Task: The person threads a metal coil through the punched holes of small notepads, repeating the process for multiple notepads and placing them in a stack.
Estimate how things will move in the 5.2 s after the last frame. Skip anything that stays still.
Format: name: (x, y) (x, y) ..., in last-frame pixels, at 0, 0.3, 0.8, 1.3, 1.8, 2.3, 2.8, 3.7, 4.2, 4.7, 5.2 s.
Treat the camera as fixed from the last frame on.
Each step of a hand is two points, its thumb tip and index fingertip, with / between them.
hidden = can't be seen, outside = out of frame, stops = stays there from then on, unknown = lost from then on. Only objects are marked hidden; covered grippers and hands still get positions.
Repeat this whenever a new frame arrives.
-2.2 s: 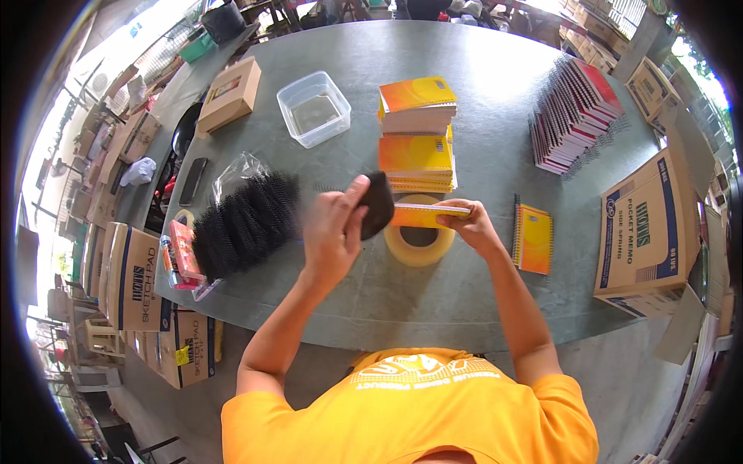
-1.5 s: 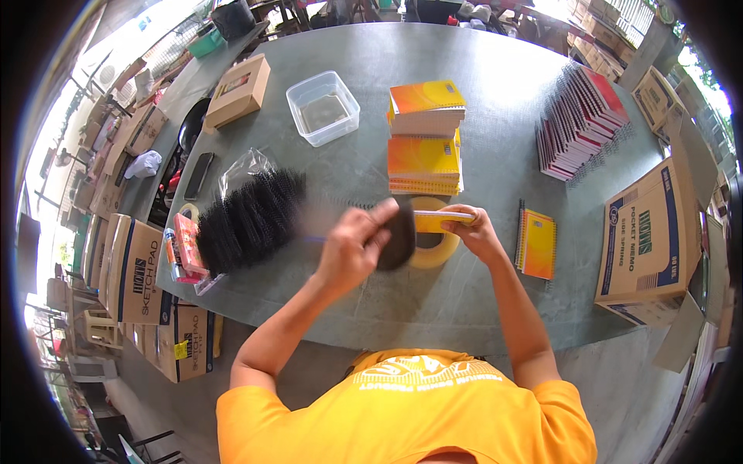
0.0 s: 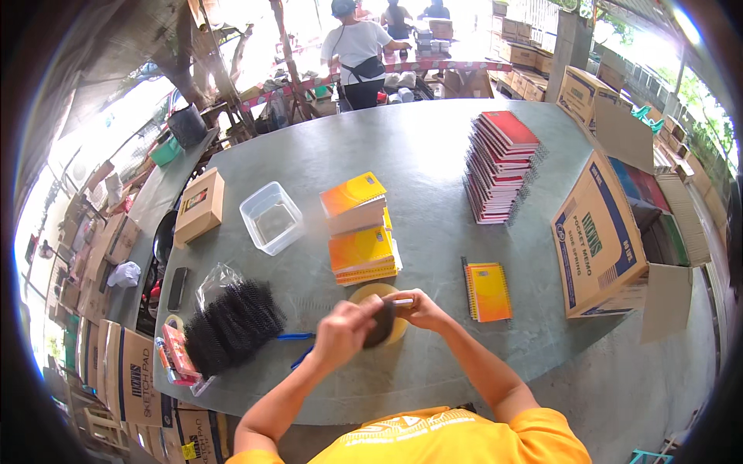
black rubber pad: (380, 324) (378, 335) (386, 363) stops
yellow-orange notepad: (389, 303) (380, 305) (375, 307) (373, 311) (372, 312) (376, 307) (381, 320) (384, 325) (385, 324) (383, 323) (381, 320)
black spiral coil: (331, 304) (343, 308) (359, 302) (352, 309) (358, 307) (355, 308) (365, 310) (351, 318) (353, 316) stops
left hand: (361, 316)/(365, 293) (376, 333)/(380, 312) (364, 312)/(360, 299) (367, 310)/(358, 308) (367, 313)/(361, 305) (371, 313)/(366, 303) (373, 314)/(368, 303) (380, 316)/(375, 310) (381, 315)/(376, 307) stops

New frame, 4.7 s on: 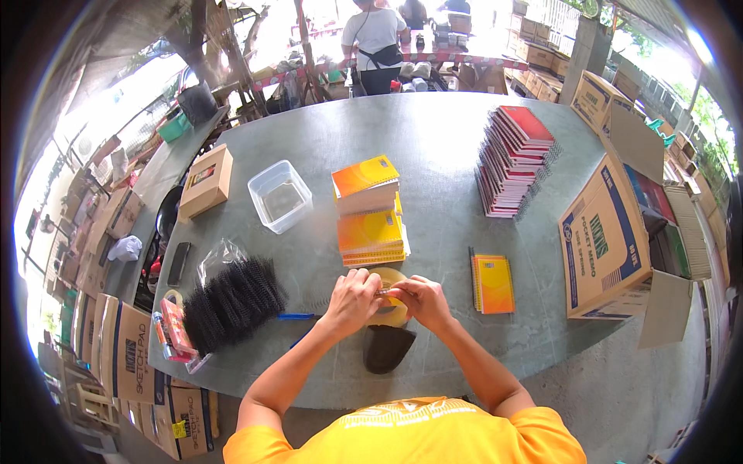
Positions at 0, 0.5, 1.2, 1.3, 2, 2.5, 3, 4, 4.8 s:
black spiral coil: (362, 296) (363, 295) (366, 297) (367, 295) (368, 292) (372, 295) (374, 295) (377, 292) (384, 288)
left hand: (381, 299)/(376, 287) (381, 300)/(377, 287) (384, 295)/(379, 290) (382, 294)/(377, 288) (385, 299)/(379, 286) (391, 297)/(387, 286) (388, 298)/(383, 285) (391, 298)/(384, 290) (395, 291)/(389, 283)
right hand: (391, 294)/(392, 289) (395, 296)/(393, 287) (394, 296)/(396, 290) (394, 294)/(396, 288) (398, 291)/(399, 285) (405, 293)/(403, 287) (400, 296)/(398, 287) (404, 299)/(398, 290) (409, 293)/(404, 280)

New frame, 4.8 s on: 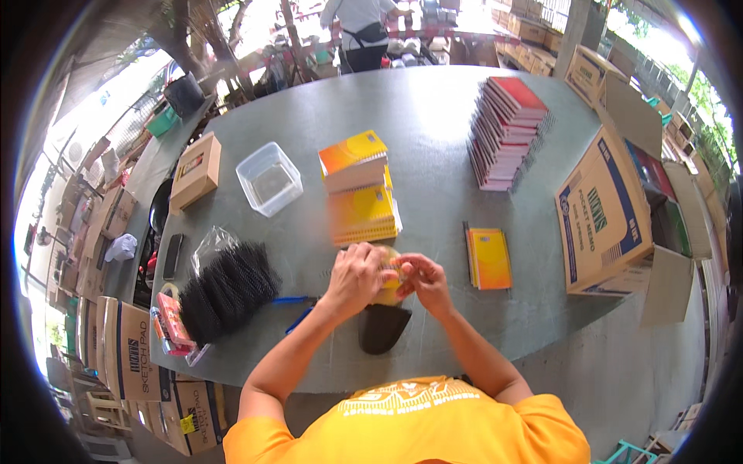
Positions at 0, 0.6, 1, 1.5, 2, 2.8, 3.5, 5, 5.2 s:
yellow-orange notepad: (388, 282) (391, 284) (378, 279) (376, 280) (459, 275) (489, 254) stops
yellow-orange notepad: (360, 205) (360, 205) (360, 205) (360, 205) (360, 205) (360, 205) (353, 208) (370, 279) (372, 277)
black spiral coil: (374, 267) (376, 273) (373, 269) (377, 272) (462, 268) (471, 256) stops
left hand: (386, 269)/(380, 261) (394, 272)/(391, 266) (405, 277)/(400, 266) (410, 278)/(408, 269) (433, 258)/(439, 253) (466, 245)/(463, 231) (331, 234)/(339, 221) (287, 262)/(279, 264) (289, 270)/(283, 264)
right hand: (402, 271)/(396, 257) (411, 274)/(407, 262) (409, 275)/(408, 271) (409, 281)/(408, 276) (469, 279)/(477, 256) (498, 267)/(506, 249) (392, 238)/(390, 218) (371, 282)/(369, 280) (372, 282)/(369, 280)

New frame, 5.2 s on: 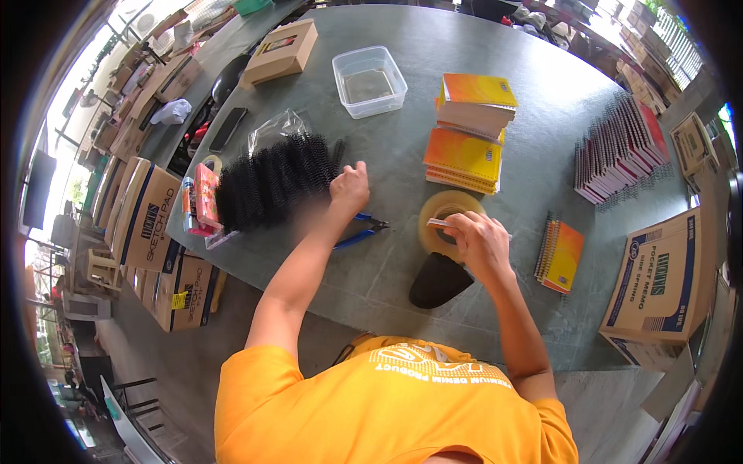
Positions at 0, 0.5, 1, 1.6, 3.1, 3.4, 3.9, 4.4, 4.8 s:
black rubber pad: (439, 281) (439, 281) (439, 281) (439, 281) (423, 208) (435, 236) (432, 288) stops
yellow-orange notepad: (462, 229) (455, 217) (447, 228) (458, 222) (467, 222) (470, 223) (467, 227) stops
black spiral coil: (339, 160) (369, 181) (392, 207) (392, 208) hidden (410, 194) (428, 210) (411, 216) (411, 214)
left hand: (358, 182)/(353, 173) (378, 158)/(377, 147) (414, 211)/(414, 204) (414, 209)/(413, 197) (410, 217)/(425, 193) (419, 244)/(435, 223) (425, 216)/(430, 207) (428, 226)/(428, 211) (419, 226)/(417, 209)
right hand: (452, 232)/(450, 229) (449, 220)/(440, 207) (439, 215)/(436, 206) (437, 219)/(436, 209) (467, 228)/(463, 213) (466, 231)/(464, 215) (469, 234)/(466, 220) (453, 235)/(453, 220) (439, 229)/(443, 220)

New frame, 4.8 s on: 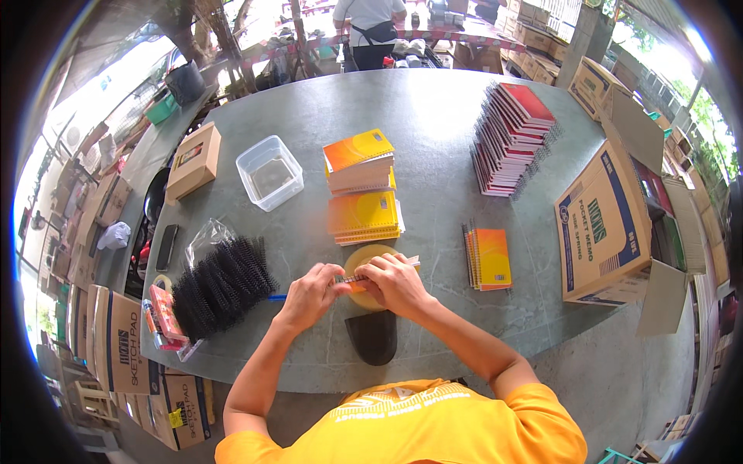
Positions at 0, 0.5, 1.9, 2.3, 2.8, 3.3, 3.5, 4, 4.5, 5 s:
black rubber pad: (373, 336) (373, 336) (388, 339) (353, 292) (342, 269) (369, 285) (377, 313) (387, 318) (385, 348) (385, 348)
yellow-orange notepad: (374, 278) (375, 281) (383, 273) (388, 274) (387, 279) (400, 275) (383, 277) (383, 275) (394, 284) (392, 286)
black spiral coil: (331, 282) (334, 283) (345, 267) (328, 270) (369, 277) (355, 271) (350, 269) (364, 267) (382, 275) (389, 279)
left hand: (342, 289)/(335, 275) (344, 285)/(334, 277) (375, 342)/(363, 318) (332, 292)/(329, 262) (331, 278)/(331, 249) (349, 287)/(356, 259) (358, 295)/(371, 274) (374, 313)/(383, 290) (379, 282)/(375, 264) (389, 283)/(382, 268)
right hand: (360, 285)/(360, 276) (366, 285)/(368, 275) (396, 270)/(392, 261) (391, 272)/(385, 263) (389, 283)/(382, 273) (389, 280)/(384, 269) (389, 282)/(383, 271) (390, 282)/(383, 269) (394, 279)/(387, 269) (400, 285)/(402, 277)

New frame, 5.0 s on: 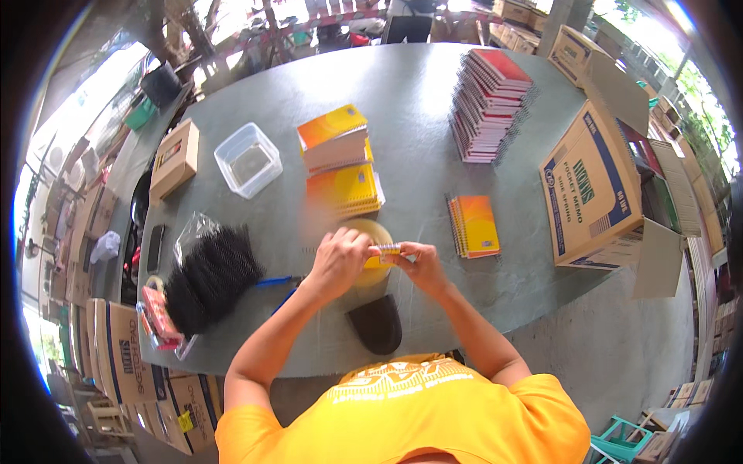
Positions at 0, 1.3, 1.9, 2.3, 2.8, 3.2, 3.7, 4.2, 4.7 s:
yellow-orange notepad: (374, 256) (386, 256) (490, 206) (484, 218) (479, 225) stops
yellow-orange notepad: (341, 188) (341, 188) (341, 188) (341, 188) (344, 188) (364, 251) (358, 253) (357, 239) (353, 251)
black spiral coil: (371, 249) (389, 249) (491, 204) (478, 242) (462, 226) stops
left hand: (375, 256)/(367, 242) (357, 253)/(358, 247) (398, 240)/(398, 213) (380, 258)/(382, 243) (327, 212)/(328, 199) (346, 256)/(345, 251) (322, 267)/(327, 258) (258, 249)/(246, 248) (262, 246)/(251, 239)
right hand: (388, 258)/(389, 250) (407, 264)/(404, 255) (507, 218)/(505, 199) (499, 214)/(501, 204) (470, 212)/(477, 189) (367, 248)/(363, 237) (343, 263)/(345, 255) (329, 257)/(341, 253) (352, 253)/(349, 248)

